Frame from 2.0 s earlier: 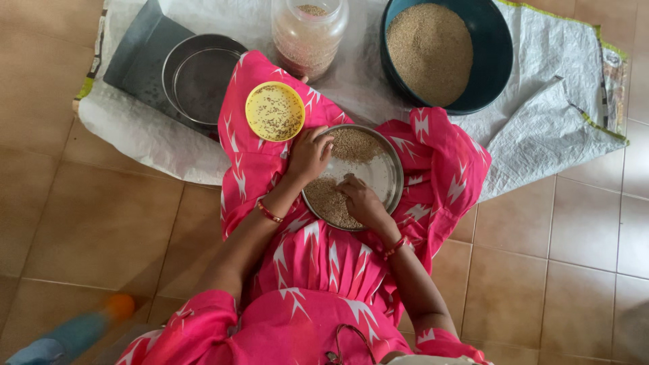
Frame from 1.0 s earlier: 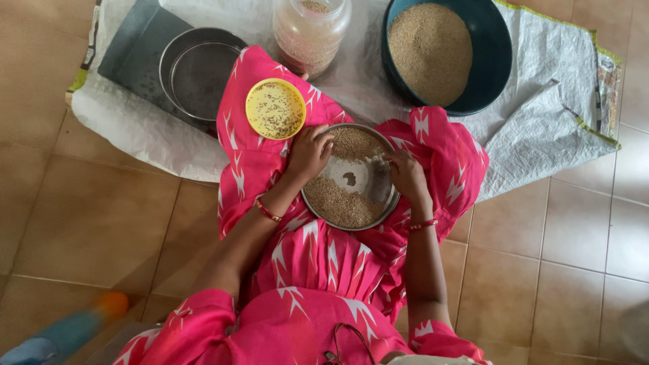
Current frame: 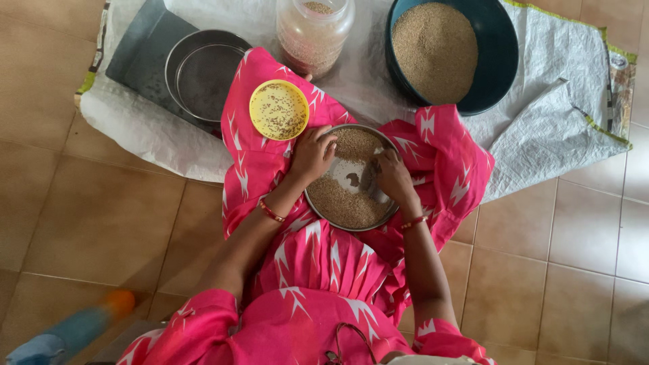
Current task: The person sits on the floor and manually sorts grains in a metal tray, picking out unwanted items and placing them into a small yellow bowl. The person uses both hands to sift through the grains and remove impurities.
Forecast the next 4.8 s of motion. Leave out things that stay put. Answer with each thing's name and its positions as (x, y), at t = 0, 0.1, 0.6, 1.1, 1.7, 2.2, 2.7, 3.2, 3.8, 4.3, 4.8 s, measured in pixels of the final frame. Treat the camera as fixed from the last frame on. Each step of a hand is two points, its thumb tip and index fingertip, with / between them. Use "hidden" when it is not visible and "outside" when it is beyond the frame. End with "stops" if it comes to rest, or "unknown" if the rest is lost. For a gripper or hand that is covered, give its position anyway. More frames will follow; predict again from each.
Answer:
right hand: (379, 168)/(374, 156) (383, 171)/(376, 165) (375, 175)/(362, 161) (392, 182)/(385, 171) (389, 185)/(382, 178) (387, 188)/(379, 177) (386, 187)/(378, 178) (387, 174)/(384, 157) (376, 183)/(371, 169) (365, 183)/(353, 176) (385, 177)/(382, 159)

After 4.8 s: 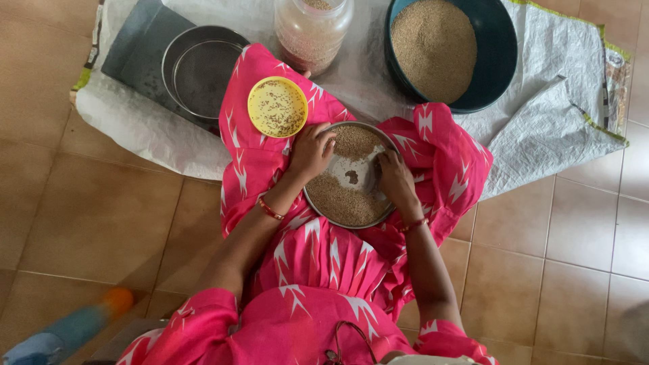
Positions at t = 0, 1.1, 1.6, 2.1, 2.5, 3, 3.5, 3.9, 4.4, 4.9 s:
right hand: (384, 176)/(381, 157) (385, 206)/(374, 195) (372, 202)/(361, 194) (381, 173)/(374, 161) (390, 184)/(384, 169) (354, 193)/(351, 173) (348, 164)/(337, 155) (334, 162)/(319, 156) (323, 168)/(312, 159) (332, 164)/(321, 162)

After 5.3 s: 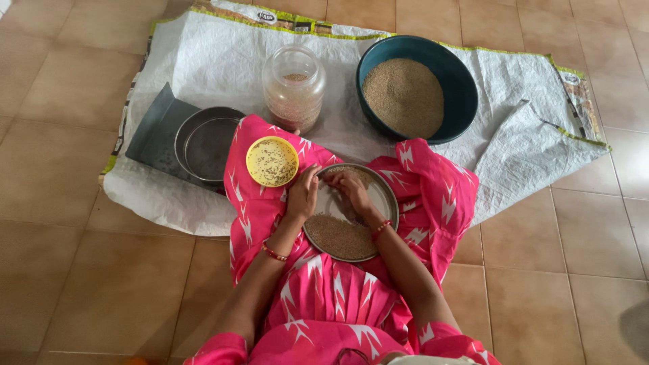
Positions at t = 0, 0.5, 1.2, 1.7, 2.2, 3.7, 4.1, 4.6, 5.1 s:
right hand: (342, 179)/(334, 182) (355, 193)/(350, 195) (335, 196)/(331, 188) (328, 219)/(322, 209) (329, 221)/(322, 214) (360, 208)/(362, 201) (335, 214)/(335, 209) (381, 210)/(375, 203) (377, 216)/(369, 210)

